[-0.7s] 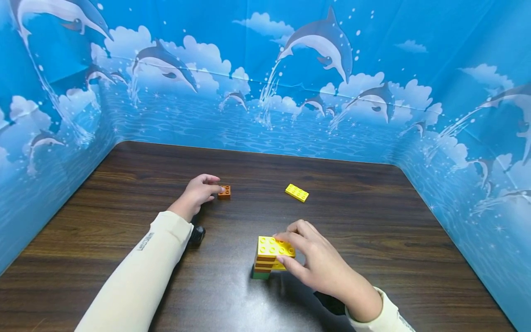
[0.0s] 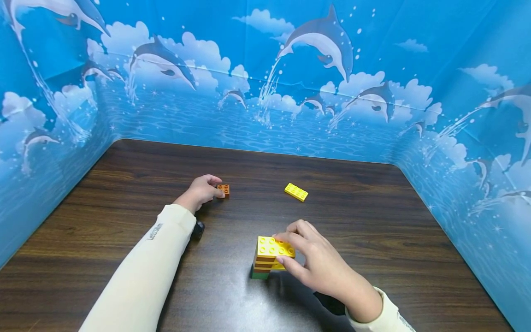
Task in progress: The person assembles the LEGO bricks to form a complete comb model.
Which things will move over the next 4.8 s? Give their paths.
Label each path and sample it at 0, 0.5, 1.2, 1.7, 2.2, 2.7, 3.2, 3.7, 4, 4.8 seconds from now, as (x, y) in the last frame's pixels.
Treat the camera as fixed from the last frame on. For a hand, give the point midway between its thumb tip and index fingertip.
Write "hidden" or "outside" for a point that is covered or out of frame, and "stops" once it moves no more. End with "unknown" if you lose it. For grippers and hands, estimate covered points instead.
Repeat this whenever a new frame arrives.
orange square LEGO brick: (223, 191) (223, 190) (223, 188) (224, 184) (232, 183) (238, 188) (246, 196) (254, 210) (259, 217) (265, 234)
left hand: (216, 188) (217, 191) (217, 190) (218, 185) (225, 184) (231, 189) (239, 197) (247, 211) (253, 217) (259, 237)

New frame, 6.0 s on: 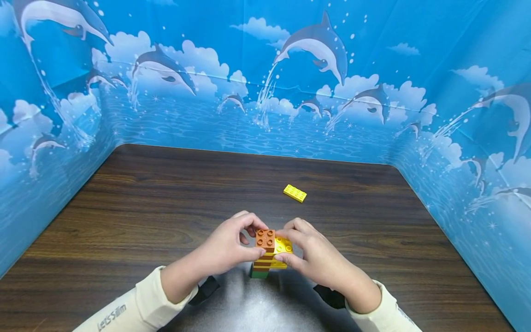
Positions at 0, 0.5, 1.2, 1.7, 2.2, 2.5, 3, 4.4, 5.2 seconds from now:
right hand: (269, 247) (269, 246) (264, 242) (265, 241) (267, 233) (279, 205) (287, 191) stops

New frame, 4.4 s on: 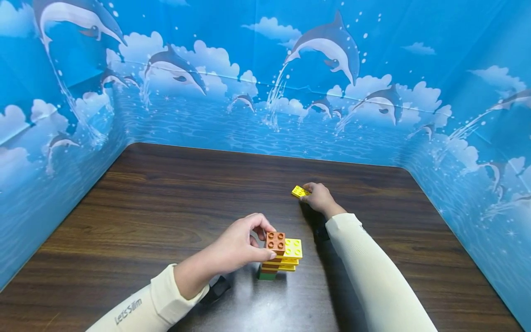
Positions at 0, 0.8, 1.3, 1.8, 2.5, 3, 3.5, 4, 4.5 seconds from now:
flat yellow LEGO plate: (302, 193) (301, 189) (299, 184) (295, 194) (293, 219) (289, 232) (286, 239) stops
right hand: (297, 192) (297, 189) (292, 185) (288, 195) (286, 221) (282, 233) (280, 239) stops

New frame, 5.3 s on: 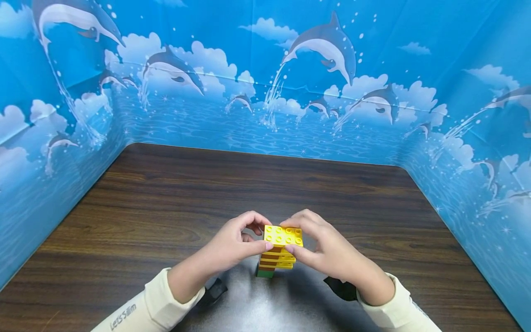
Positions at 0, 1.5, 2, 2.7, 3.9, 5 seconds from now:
orange square LEGO brick: (275, 250) (275, 249) (272, 250) (271, 249) (270, 238) (268, 197)
flat yellow LEGO plate: (283, 236) (283, 236) (282, 237) (282, 237) (280, 226) (275, 188)
yellow, orange and green LEGO comb model: (274, 256) (275, 257) (274, 256) (274, 256) (273, 247) (270, 219)
left hand: (265, 237) (265, 237) (258, 242) (258, 252) (260, 245) (256, 218)
right hand: (277, 238) (279, 237) (287, 240) (282, 255) (279, 248) (280, 219)

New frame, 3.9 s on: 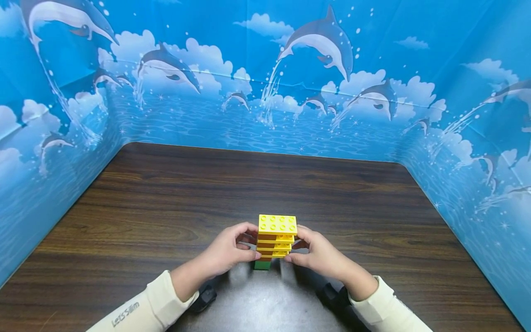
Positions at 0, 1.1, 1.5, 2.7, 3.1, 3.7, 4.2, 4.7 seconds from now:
orange square LEGO brick: (267, 237) (265, 195) stops
flat yellow LEGO plate: (277, 225) (272, 186) (272, 182) (271, 183) (270, 184) (270, 185) stops
yellow, orange and green LEGO comb model: (270, 245) (267, 217) stops
left hand: (256, 244) (253, 217) (252, 212) (253, 211) stops
right hand: (276, 247) (277, 217) (277, 214) (276, 211) stops

